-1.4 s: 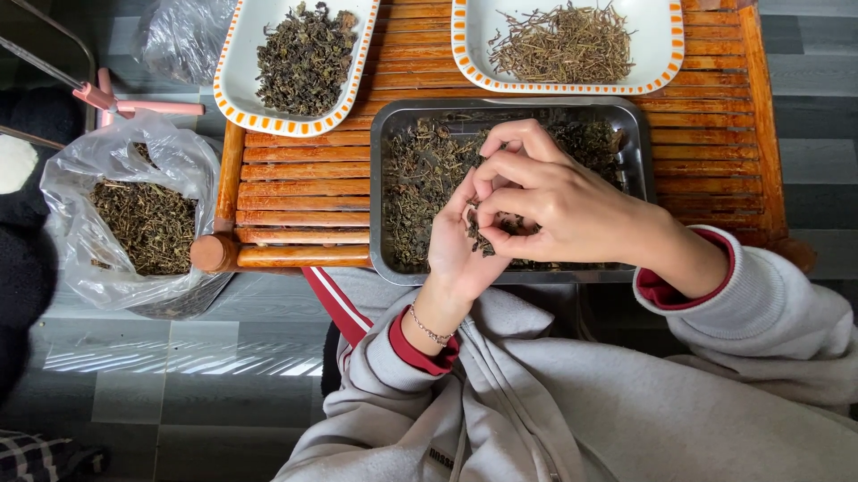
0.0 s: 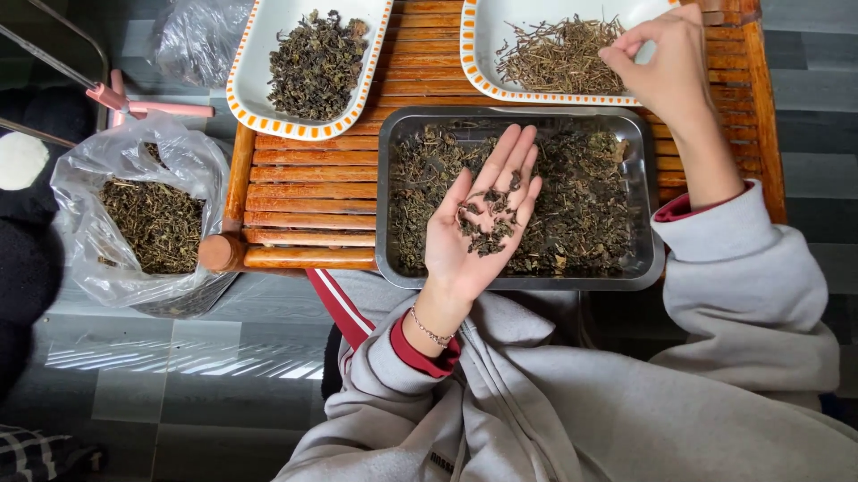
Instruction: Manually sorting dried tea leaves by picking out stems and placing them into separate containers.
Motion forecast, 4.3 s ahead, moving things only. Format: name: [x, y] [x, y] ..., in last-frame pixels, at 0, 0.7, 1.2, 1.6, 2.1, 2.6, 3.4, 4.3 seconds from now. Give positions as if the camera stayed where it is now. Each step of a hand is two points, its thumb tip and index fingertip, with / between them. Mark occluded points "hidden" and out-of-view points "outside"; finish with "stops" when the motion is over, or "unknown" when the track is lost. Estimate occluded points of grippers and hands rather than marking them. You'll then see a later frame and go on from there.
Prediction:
handful of dried tea leaves: [488, 221] [481, 224] [480, 227] [482, 228] [486, 229] [487, 232] [487, 234] [496, 258]
left hand: [470, 168]/[515, 130] [472, 167]/[520, 137] [475, 172]/[522, 144] [476, 173]/[519, 149] [481, 174]/[524, 152] [486, 176]/[517, 166] [500, 175]/[546, 152] [506, 209]/[514, 210]
right hand: [604, 45]/[610, 53] [498, 242]/[502, 230] [489, 239]/[496, 228] [490, 229]/[487, 220] [503, 219]/[495, 209] [495, 238]/[503, 232] [495, 243]/[510, 238] [508, 261]/[500, 238]

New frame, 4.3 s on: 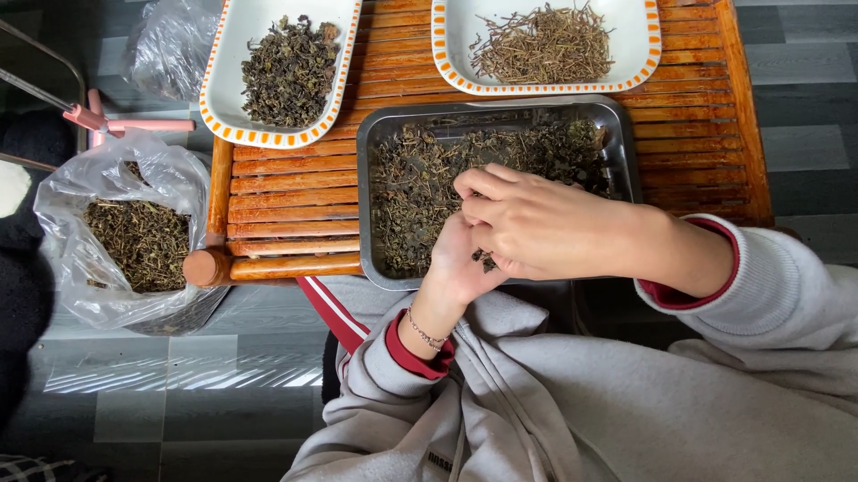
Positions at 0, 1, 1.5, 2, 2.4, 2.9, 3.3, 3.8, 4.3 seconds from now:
handful of dried tea leaves: [483, 256] [469, 221] [457, 220] [458, 227] [464, 229] [461, 226] [462, 224] [454, 231] [449, 233]
left hand: [490, 206]/[497, 207] [460, 174]/[506, 138] [434, 168]/[482, 129] [434, 171]/[486, 136] [443, 175]/[493, 146] [438, 174]/[494, 137] [442, 174]/[492, 138] stops
right hand: [493, 259]/[484, 237] [564, 46]/[572, 51] [575, 42]/[568, 41] [487, 208]/[490, 198] [482, 213]/[498, 204] [540, 123]/[550, 116] [588, 36]/[582, 34] [472, 272]/[484, 262] [463, 253]/[480, 246]

